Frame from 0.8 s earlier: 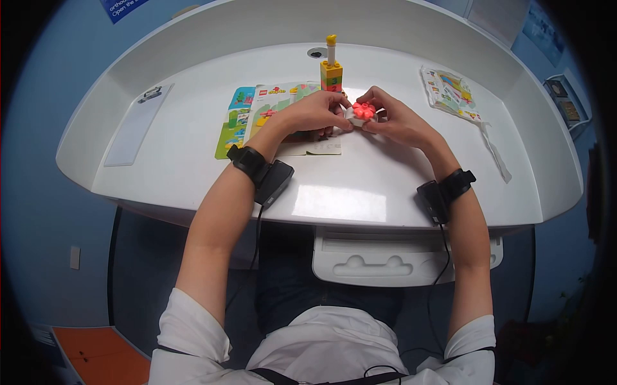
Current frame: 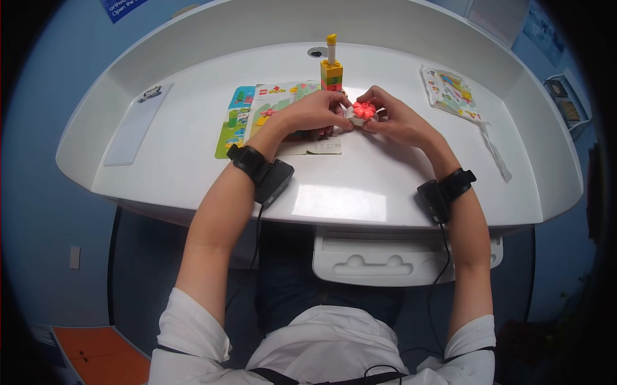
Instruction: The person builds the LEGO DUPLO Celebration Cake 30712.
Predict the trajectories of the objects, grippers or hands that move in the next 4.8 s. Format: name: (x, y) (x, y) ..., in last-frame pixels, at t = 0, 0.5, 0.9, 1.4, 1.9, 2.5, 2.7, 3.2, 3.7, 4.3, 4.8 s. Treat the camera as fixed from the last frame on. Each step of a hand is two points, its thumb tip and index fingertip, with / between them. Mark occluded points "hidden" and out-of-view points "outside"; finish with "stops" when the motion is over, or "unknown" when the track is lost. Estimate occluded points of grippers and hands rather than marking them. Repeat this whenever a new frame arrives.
white and brown DUPLO cake piece with red flower: (362, 114) (362, 113) (362, 113) (362, 114) (362, 112) (373, 104) (374, 102) (378, 94) stops
left hand: (352, 125)/(348, 109) (353, 125)/(348, 109) (353, 125)/(348, 110) (353, 125)/(348, 109) (352, 124)/(348, 107) (352, 119)/(347, 117) (325, 67)/(327, 69) (325, 92)/(318, 74) (325, 102)/(325, 82) (305, 71)/(306, 70) (311, 78)/(313, 77)
right hand: (366, 123)/(362, 103) (366, 124)/(362, 104) (366, 124)/(362, 104) (367, 124)/(362, 104) (372, 120)/(361, 99) (383, 114)/(373, 91) (384, 114)/(374, 89) (386, 103)/(392, 89) (387, 103)/(393, 96) (403, 86)/(405, 89) (403, 89)/(402, 91)

